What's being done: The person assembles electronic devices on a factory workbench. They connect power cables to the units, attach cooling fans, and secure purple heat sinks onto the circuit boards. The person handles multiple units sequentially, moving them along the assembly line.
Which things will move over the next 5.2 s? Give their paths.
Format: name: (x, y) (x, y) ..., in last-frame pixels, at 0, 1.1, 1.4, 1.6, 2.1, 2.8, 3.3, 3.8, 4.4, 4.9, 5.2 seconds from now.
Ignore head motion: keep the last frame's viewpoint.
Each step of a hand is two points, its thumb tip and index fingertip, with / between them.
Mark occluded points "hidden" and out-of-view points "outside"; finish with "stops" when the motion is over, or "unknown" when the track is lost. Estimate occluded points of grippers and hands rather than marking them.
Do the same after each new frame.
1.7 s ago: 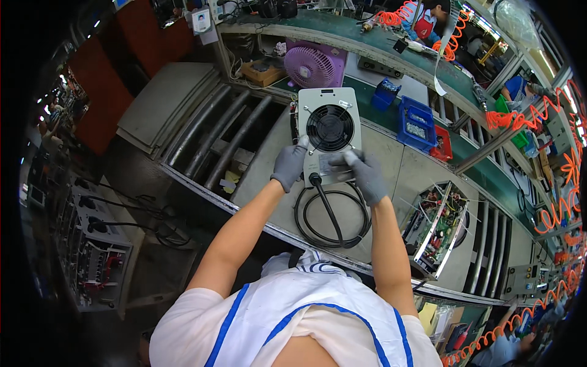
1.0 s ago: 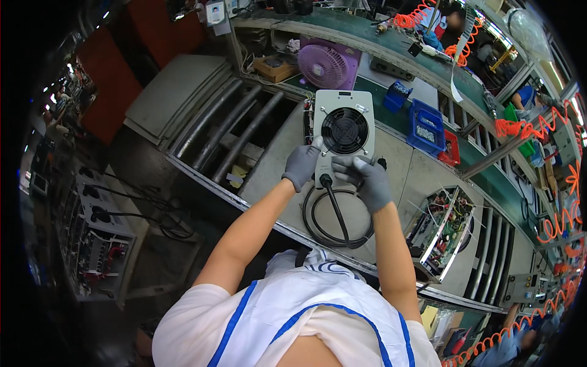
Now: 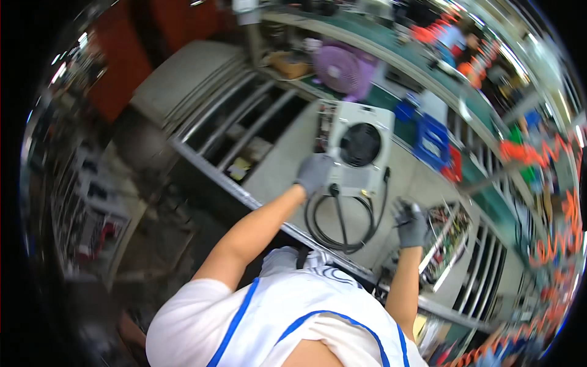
grey open-frame electronic unit with fan and power cord: (356, 147) (328, 177) (327, 178) (328, 177) (337, 185) (356, 191) (325, 195) (320, 180) (335, 177) (328, 170) (328, 170)
grey open-frame electronic unit with white zip ties: (442, 240) (442, 240) (442, 240) (442, 240) (442, 240) (440, 248) (425, 246) (415, 240) (423, 243) (423, 243) (422, 237)
left hand: (336, 161)/(325, 167) (326, 234)/(314, 234) (325, 233)/(314, 232) (326, 234)/(313, 235) (323, 240)/(316, 235) (335, 217)/(354, 204) (322, 228)/(329, 216) (359, 179)/(350, 170) (370, 171)/(362, 164) (412, 219)/(421, 215) (405, 289)/(414, 287)
right hand: (414, 204)/(405, 200) (380, 366)/(378, 366) outside outside (419, 294)/(433, 293) (439, 240)/(442, 248) (422, 256)/(425, 254) (448, 244)/(442, 246) (366, 328)/(371, 330) outside outside

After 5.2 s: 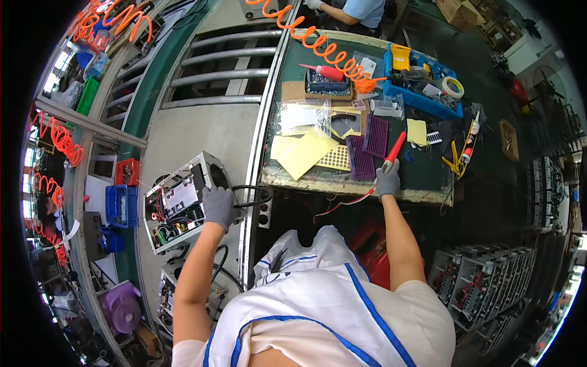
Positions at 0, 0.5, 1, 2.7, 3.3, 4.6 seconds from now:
grey open-frame electronic unit with white zip ties: (186, 202) (189, 198) (189, 200) (199, 197) (207, 210) (197, 215)
small wrench with blue jaws: (409, 157) (408, 158) (407, 160) (227, 221) (232, 242) (264, 222)
left hand: (236, 208)/(229, 198) (226, 212)/(223, 211) (231, 212)/(229, 205) (241, 217)/(225, 194) (247, 241)/(237, 219) (248, 249)/(244, 224)
right hand: (380, 167)/(397, 158) (390, 162)/(404, 154) (394, 165)/(399, 174) (250, 232)/(242, 222) (257, 260)/(247, 246) (267, 209)/(274, 213)

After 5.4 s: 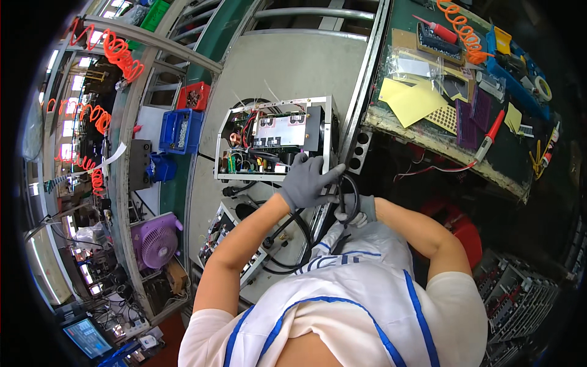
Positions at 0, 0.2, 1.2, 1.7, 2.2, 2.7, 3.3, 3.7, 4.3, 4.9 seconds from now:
grey open-frame electronic unit with white zip ties: (275, 139) (276, 137) (277, 141) (286, 135) (280, 145) (275, 137) (272, 135) (276, 132) stops
adjustable wrench with black and red handle: hidden hidden hidden hidden hidden (513, 122) (358, 164) (359, 162) (362, 176) (350, 174)
left hand: (331, 192)/(346, 164) (334, 187)/(347, 161) (337, 181)/(336, 164) (329, 188)/(328, 170) (324, 196)/(326, 176) (338, 185)/(336, 153) (335, 177)/(335, 155) (333, 175)/(338, 153) (335, 173)/(331, 155) (335, 178)/(332, 164)
right hand: (333, 197)/(345, 214) (336, 187)/(347, 215) (479, 175)/(473, 184) (507, 139)/(511, 138) (513, 113)/(516, 109) (511, 114)/(509, 113) (355, 177)/(357, 170) (358, 158)/(360, 146) (353, 184)/(353, 182) (345, 179)/(350, 176)

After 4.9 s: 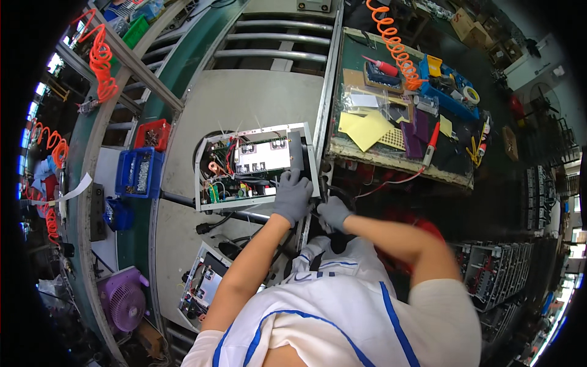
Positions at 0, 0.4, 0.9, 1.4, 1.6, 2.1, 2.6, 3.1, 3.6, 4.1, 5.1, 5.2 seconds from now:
grey open-frame electronic unit with white zip ties: (257, 167) (255, 169) (256, 169) (256, 168) (258, 168) (254, 172) (254, 172) (254, 173) (253, 174) (254, 179) stops
adjustable wrench with black and red handle: (324, 197) (323, 203) (322, 208) (334, 215) (326, 207) (323, 209) (325, 204) (341, 214) (333, 210) (330, 199) (281, 261) (280, 263)
left hand: (313, 202)/(309, 190) (312, 204)/(309, 191) (311, 206)/(307, 195) (310, 206)/(306, 194) (312, 206)/(308, 193) (311, 208)/(308, 196) (312, 206)/(308, 194) (312, 204)/(307, 193) (311, 204)/(307, 194) (310, 197)/(307, 183) (276, 276)/(259, 271) (275, 276)/(259, 271)
right hand: (321, 202)/(324, 200) (321, 214)/(324, 210) (317, 215)/(320, 213) (319, 212)/(320, 219) (319, 216)/(320, 215) (321, 217)/(323, 211) (321, 215)/(322, 215) (327, 210)/(330, 218) (324, 203)/(326, 213) (328, 201)/(334, 206) (274, 256)/(277, 256) (271, 259)/(275, 259)

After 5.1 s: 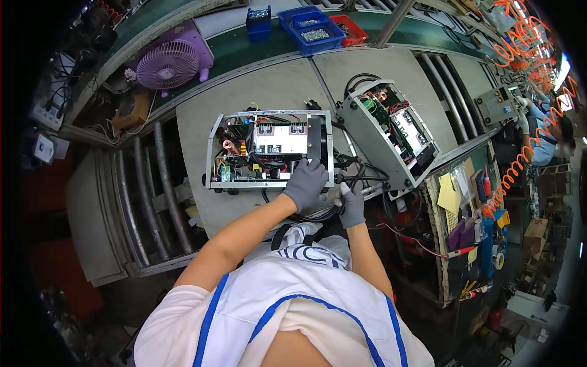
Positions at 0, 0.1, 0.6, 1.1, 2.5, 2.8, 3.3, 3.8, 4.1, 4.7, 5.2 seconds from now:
adjustable wrench with black and red handle: (340, 192) (338, 191) (341, 194) (337, 183) (348, 205) (343, 205) (334, 206) (343, 207) (335, 195) (335, 195) (346, 204)
right hand: (342, 183)/(341, 186) (338, 181)/(338, 186) (340, 176)/(338, 177) (337, 171)/(336, 183) (342, 195)/(340, 201) (337, 197)/(335, 200) (327, 208)/(329, 212) (333, 199)/(333, 208) (332, 199)/(338, 196) (328, 204)/(330, 200) (339, 206)/(341, 208)

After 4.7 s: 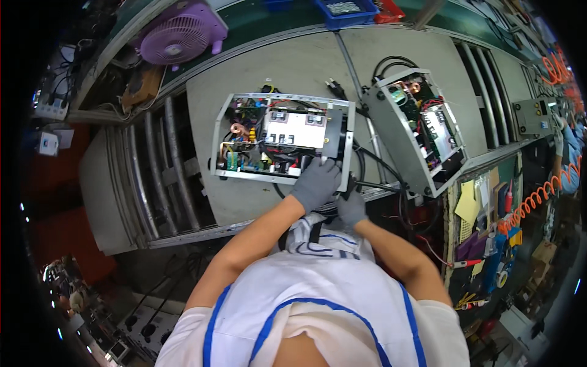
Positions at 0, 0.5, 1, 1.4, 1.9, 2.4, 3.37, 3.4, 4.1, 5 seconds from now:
grey open-frame electronic unit with fan and power cord: (283, 140) (282, 141) (285, 139) (287, 138) (287, 138) (286, 137) (288, 136) (289, 135) (303, 146) (326, 156)
adjustable wrench with black and red handle: (349, 189) (359, 199) (352, 196) (352, 190) (354, 194) (353, 196) (342, 189) (342, 187) (453, 249) hidden
left hand: (332, 189)/(332, 177) (338, 184)/(337, 178) (333, 184)/(333, 177) (335, 185)/(334, 178) (335, 189)/(334, 181) (334, 195)/(334, 181) (328, 192)/(329, 175) (328, 190)/(329, 174) (325, 183)/(328, 165) (305, 191)/(309, 171)
right hand: (339, 198)/(343, 193) (351, 200)/(353, 203) (344, 199)/(347, 202) (347, 196)/(350, 197) (346, 200)/(348, 198) (344, 203)/(345, 203) (337, 201)/(337, 207) (338, 201)/(340, 206) (442, 262)/(455, 251) (386, 261)/(386, 258)

